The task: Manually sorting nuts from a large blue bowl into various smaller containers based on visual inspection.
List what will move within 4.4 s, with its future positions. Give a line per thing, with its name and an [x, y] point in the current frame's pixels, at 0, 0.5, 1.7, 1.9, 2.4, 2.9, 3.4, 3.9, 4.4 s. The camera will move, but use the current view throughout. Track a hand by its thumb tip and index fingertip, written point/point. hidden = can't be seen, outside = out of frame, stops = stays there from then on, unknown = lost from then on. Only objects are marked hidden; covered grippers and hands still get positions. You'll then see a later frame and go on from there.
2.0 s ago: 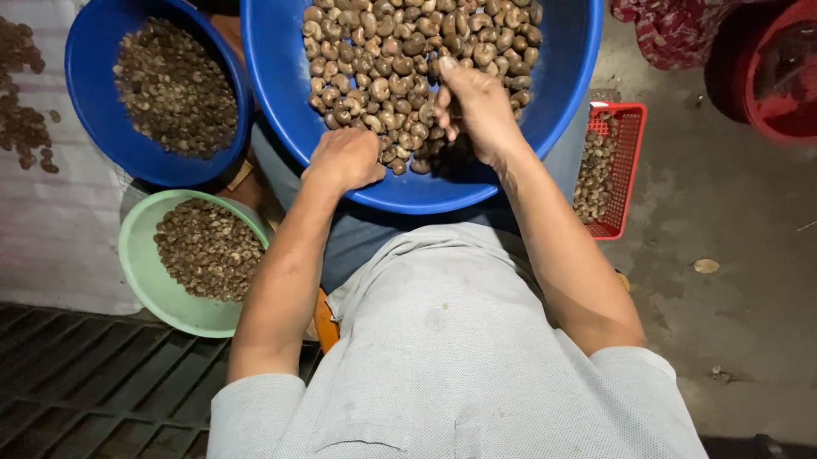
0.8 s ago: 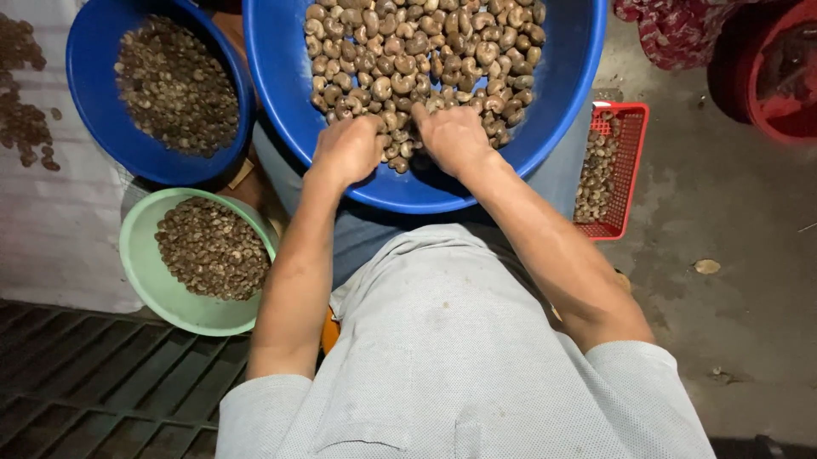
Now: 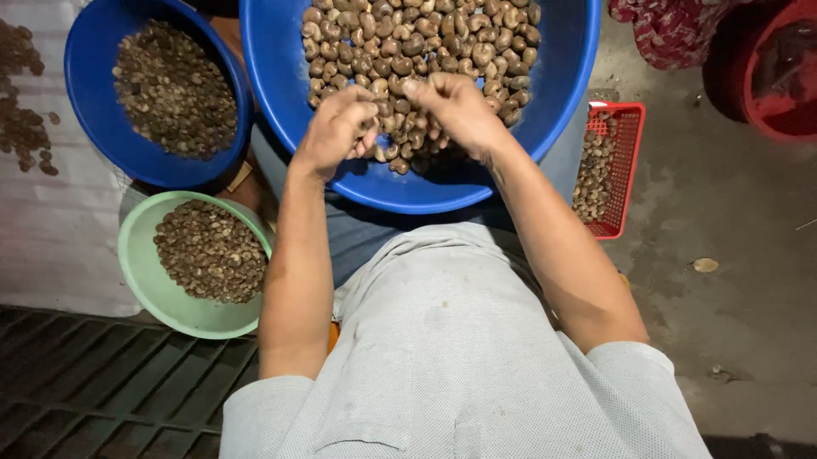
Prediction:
handful of brown cashew nuts: hidden [343, 121] hidden hidden hidden hidden [370, 134] [368, 136] [418, 152]
left hand: [369, 110]/[380, 110] [320, 82]/[356, 99] [402, 154]/[403, 146] [429, 167]/[440, 157] [409, 165]/[411, 167] [423, 159]/[405, 169] [365, 110]/[377, 117] [358, 108]/[371, 117] [440, 134]/[440, 126]
right hand: [408, 86]/[422, 110] [410, 148]/[385, 134] [525, 26]/[509, 62] [522, 25]/[506, 55] [488, 45]/[492, 72] [478, 155]/[482, 157] [447, 162]/[462, 147] [402, 164]/[415, 159] [436, 117]/[417, 124]

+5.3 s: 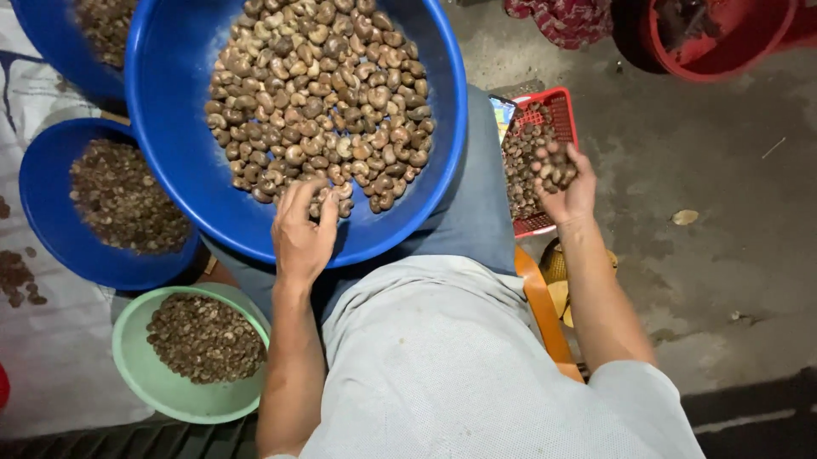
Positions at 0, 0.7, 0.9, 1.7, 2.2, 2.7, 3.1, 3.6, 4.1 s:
left hand: [333, 196]/[327, 185] [387, 182]/[396, 165] [379, 181]/[378, 172] [429, 155]/[430, 147] [292, 185]/[299, 161] [331, 172]/[334, 166] [354, 180]/[345, 149] [252, 131]/[266, 144] [346, 182]/[338, 175]
right hand: [573, 141]/[553, 144] [544, 156]/[552, 153] [534, 141]/[538, 130] [477, 137]/[491, 109] [415, 103]/[415, 91] [405, 110]/[403, 102] [391, 116]/[395, 96] [344, 167]/[349, 162] [365, 168]/[375, 162]

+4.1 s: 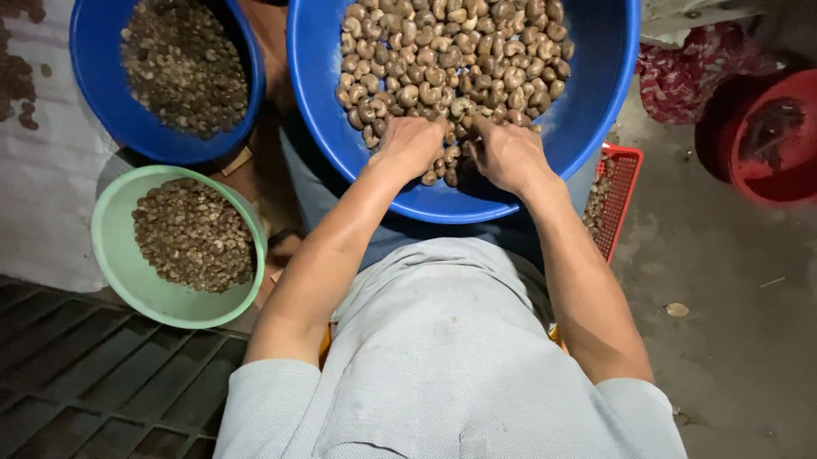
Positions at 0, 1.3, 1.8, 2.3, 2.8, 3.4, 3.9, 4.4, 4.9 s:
left hand: [439, 148]/[433, 138] [412, 130]/[411, 134] [401, 83]/[384, 109] [392, 131]/[385, 135] [419, 113]/[421, 111] [411, 118]/[412, 119] [388, 147]/[386, 148] [405, 90]/[408, 92] [398, 83]/[402, 85]
right hand: [475, 145]/[485, 143] [443, 141]/[456, 138] [427, 157]/[426, 133] [443, 149]/[452, 121] [458, 102]/[451, 117] [432, 148]/[433, 139] [461, 82]/[456, 96] [438, 141]/[444, 132] [428, 171]/[443, 163]

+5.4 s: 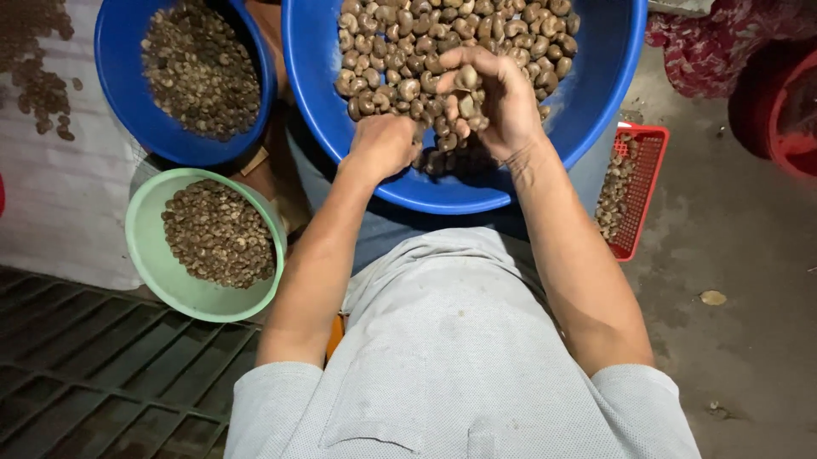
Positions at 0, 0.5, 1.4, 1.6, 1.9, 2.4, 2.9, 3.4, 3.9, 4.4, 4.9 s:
handful of brown cashew nuts: [468, 99] [476, 108] [498, 152] [614, 177] [647, 205] hidden hidden hidden hidden hidden hidden
left hand: [408, 150]/[402, 145] [417, 134]/[409, 131] [470, 142]/[478, 112] [434, 104]/[439, 92] [427, 139]/[444, 121] [438, 145]/[453, 130] [363, 93]/[374, 101] [374, 101]/[392, 91] [396, 88]/[400, 81] [383, 102]/[388, 95] [382, 99]/[389, 94]
right hand: [483, 56]/[446, 58] [495, 52]/[465, 74] [523, 112]/[482, 113] [650, 141]/[612, 137] [675, 184]/[661, 179] [599, 213]/[610, 220] [601, 120]/[604, 88] [474, 145]/[483, 128] [472, 128]/[480, 115] [475, 115]/[481, 104] [477, 102]/[482, 91]

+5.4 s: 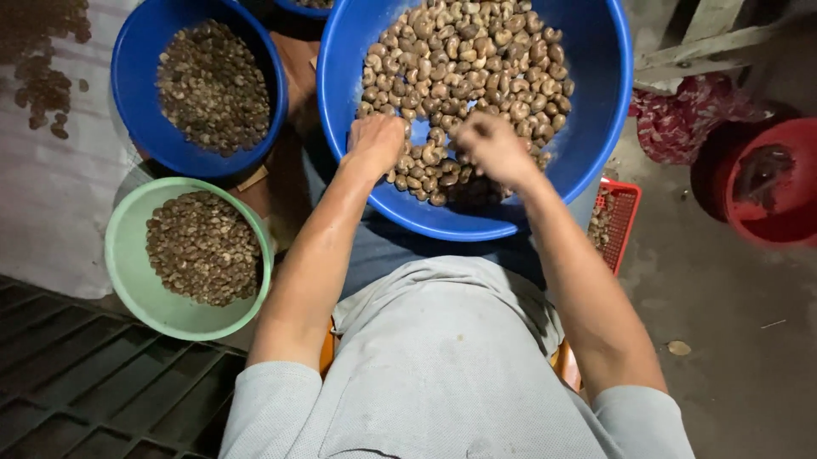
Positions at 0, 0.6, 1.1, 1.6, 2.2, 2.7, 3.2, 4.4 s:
left hand: [391, 137]/[392, 147] [411, 132]/[399, 146] [392, 79]/[397, 89] [410, 119]/[412, 106] [438, 118]/[429, 133] [468, 119]/[483, 106] [473, 124]/[474, 113] [450, 102]/[452, 86]
right hand: [461, 133]/[460, 140] [451, 185]/[442, 163] [449, 181]/[447, 159] [482, 142]/[457, 98] [508, 171]/[493, 135] [514, 146]/[499, 111] [507, 154]/[506, 150] [604, 74]/[569, 59]

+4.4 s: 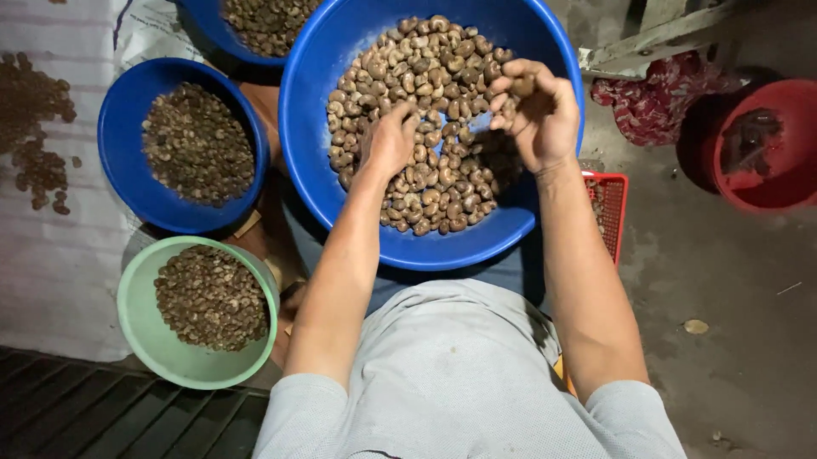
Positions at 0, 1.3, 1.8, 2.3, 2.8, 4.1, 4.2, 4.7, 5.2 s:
left hand: [413, 118]/[413, 103] [422, 137]/[421, 130] [431, 135]/[426, 141] [417, 180]/[430, 191] [422, 168]/[429, 170] [420, 151]/[427, 149] [433, 131]/[436, 119] [445, 135]/[432, 123] [395, 137]/[400, 145]
right hand: [544, 74]/[511, 65] [447, 137]/[459, 123] [460, 122]/[460, 127] [481, 147]/[492, 152] [480, 173]/[484, 166] [477, 110]/[487, 111] [492, 96]/[495, 111] [468, 98]/[477, 121] [462, 111]/[461, 91]

